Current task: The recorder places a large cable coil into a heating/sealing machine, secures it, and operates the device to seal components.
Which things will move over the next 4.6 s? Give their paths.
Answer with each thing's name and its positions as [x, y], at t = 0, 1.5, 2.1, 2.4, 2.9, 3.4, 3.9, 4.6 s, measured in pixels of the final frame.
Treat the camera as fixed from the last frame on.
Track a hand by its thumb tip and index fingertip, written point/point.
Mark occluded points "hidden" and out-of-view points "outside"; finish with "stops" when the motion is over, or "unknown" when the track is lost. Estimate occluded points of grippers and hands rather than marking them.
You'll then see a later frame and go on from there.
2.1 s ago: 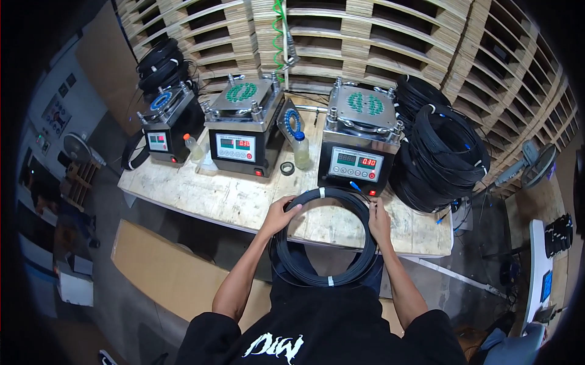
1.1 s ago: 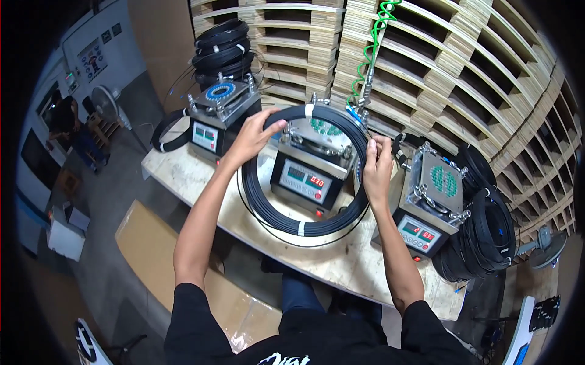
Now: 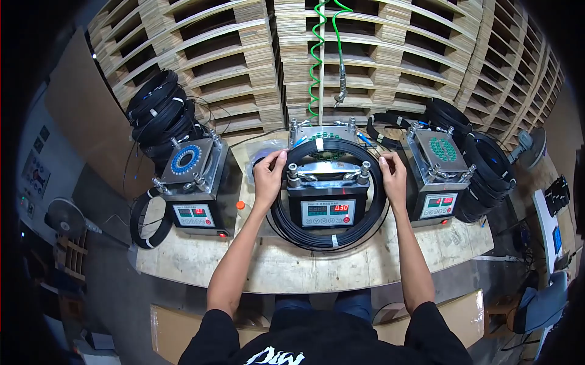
left hand: [284, 154]/[286, 152] [298, 113]/[295, 109] [309, 131]/[306, 129] [306, 132]/[303, 129] [308, 133]/[305, 132] [307, 137]/[305, 134] stops
right hand: [382, 159]/[381, 160] [346, 119]/[347, 116] [342, 131]/[340, 130] [342, 128]/[341, 128] [344, 130]/[339, 130] [341, 132]/[337, 129] [340, 128]/[343, 126] [333, 131]/[331, 129]

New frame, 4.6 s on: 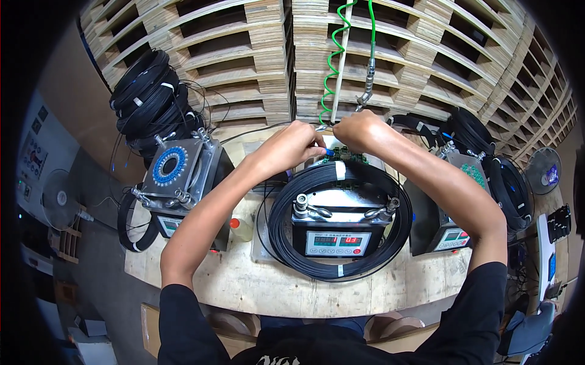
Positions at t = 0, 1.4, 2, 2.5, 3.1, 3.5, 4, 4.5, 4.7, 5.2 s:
metal clamp lever: hidden hidden hidden hidden [317, 129] [317, 128] [318, 128] [319, 128] [318, 128] [301, 132]
left hand: [324, 151]/[322, 147] [344, 137]/[339, 136] [334, 142]/[334, 138] [339, 102]/[332, 127] [298, 99]/[327, 120] [295, 100]/[326, 115] [300, 102]/[327, 116] [305, 100]/[329, 124] [307, 100]/[329, 123] [308, 112]/[309, 115]
right hand: [353, 141]/[350, 139] [362, 149]/[354, 139] [365, 152]/[355, 142] [385, 110]/[374, 117] [376, 103]/[370, 119] [381, 119]/[378, 122] [387, 130]/[381, 127] [389, 128]/[385, 131] [387, 128]/[382, 132] [389, 128]/[382, 128]

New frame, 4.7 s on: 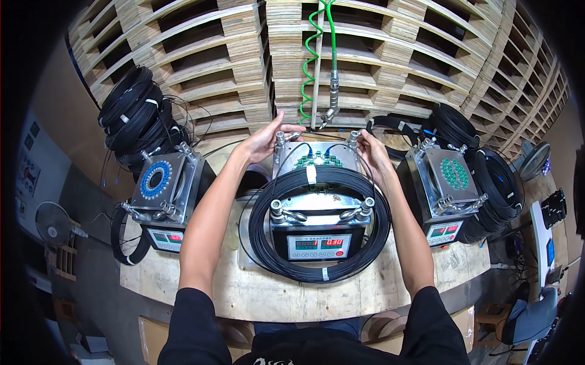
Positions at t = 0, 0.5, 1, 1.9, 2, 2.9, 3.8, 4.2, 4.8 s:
metal clamp lever: [295, 216] [295, 216] [295, 216] [295, 216] [295, 216] hidden [265, 217] stops
metal clamp lever: [292, 136] [279, 141] [277, 142] [278, 141] [277, 142] [269, 137] stops
left hand: [282, 110]/[304, 130] [284, 121]/[286, 124] [269, 124]/[273, 127] [269, 127]/[276, 132] [267, 128]/[274, 129] [308, 223]/[293, 220] [268, 221]/[261, 212] [269, 219]/[263, 211] [269, 217]/[266, 211]
right hand: [363, 130]/[359, 134] [365, 130]/[358, 131] [365, 131]/[357, 132] [367, 132]/[358, 132] [366, 131]/[357, 130] [352, 224]/[353, 205] [354, 224]/[355, 206] [354, 225]/[354, 205] [345, 223]/[354, 207]

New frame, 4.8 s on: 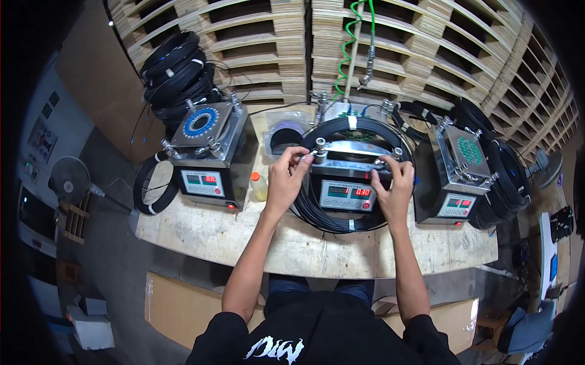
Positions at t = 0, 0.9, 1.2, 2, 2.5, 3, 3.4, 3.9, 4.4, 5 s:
metal clamp lever: [382, 162] [398, 165] [401, 167] stops
left hand: [310, 157]/[307, 154] [305, 157]/[302, 157] [305, 158]/[303, 157] [309, 157]/[303, 157] [308, 161]/[303, 158] [303, 91]/[306, 101] [310, 89]/[315, 93] [307, 102]/[305, 92] [295, 142]/[296, 142] [296, 144]/[297, 147]
right hand: [375, 173]/[384, 159] [406, 168]/[403, 170] [410, 166]/[409, 170] [405, 166]/[406, 170] [404, 165]/[406, 172] [399, 104]/[394, 110] [387, 99]/[387, 108] [403, 110]/[400, 114] [348, 237]/[360, 214] [347, 235]/[359, 204]

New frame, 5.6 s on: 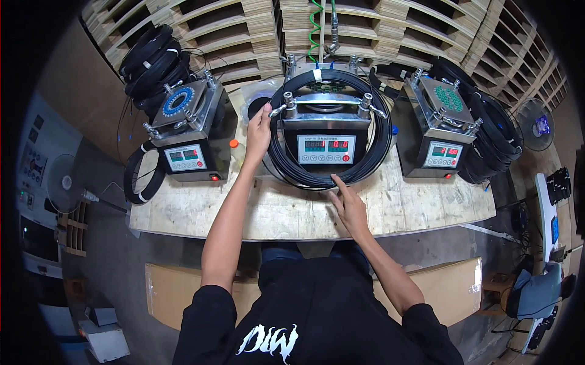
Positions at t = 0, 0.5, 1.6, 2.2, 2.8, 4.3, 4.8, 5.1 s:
left hand: [267, 106]/[275, 110] [265, 106]/[270, 104] [312, 180]/[312, 181] [289, 184]/[290, 184] [292, 186]/[289, 186] [269, 61]/[269, 67] [284, 55]/[285, 65] [278, 60]/[281, 61]
right hand: [331, 196]/[335, 176] [346, 186]/[343, 168] [346, 186]/[347, 187] [345, 184]/[346, 186] [352, 182]/[355, 186] [381, 59]/[375, 59] [362, 58]/[359, 65] [356, 57]/[357, 67]

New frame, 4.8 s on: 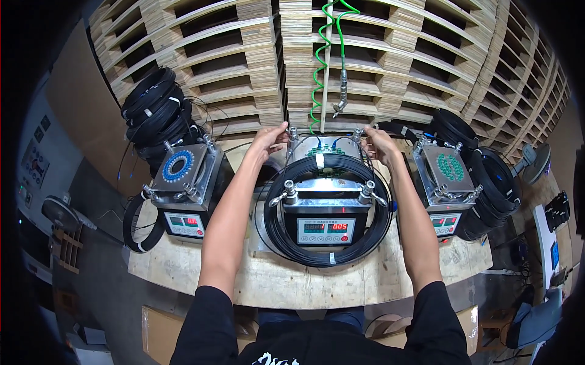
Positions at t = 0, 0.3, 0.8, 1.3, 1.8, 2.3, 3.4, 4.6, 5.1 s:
left hand: [285, 121]/[286, 131] [280, 125]/[282, 126] [269, 175]/[267, 173] [278, 202]/[278, 197] [258, 130]/[271, 137] [265, 129]/[265, 133] [258, 130]/[261, 132] [279, 133]/[296, 141] [279, 134]/[299, 144]
right hand: [365, 125]/[361, 132] [359, 124]/[359, 134] [388, 172]/[387, 174] [382, 193]/[382, 201] [390, 134]/[376, 138] [383, 127]/[373, 124] [390, 128]/[375, 122] [378, 131]/[358, 136] [377, 130]/[354, 140]

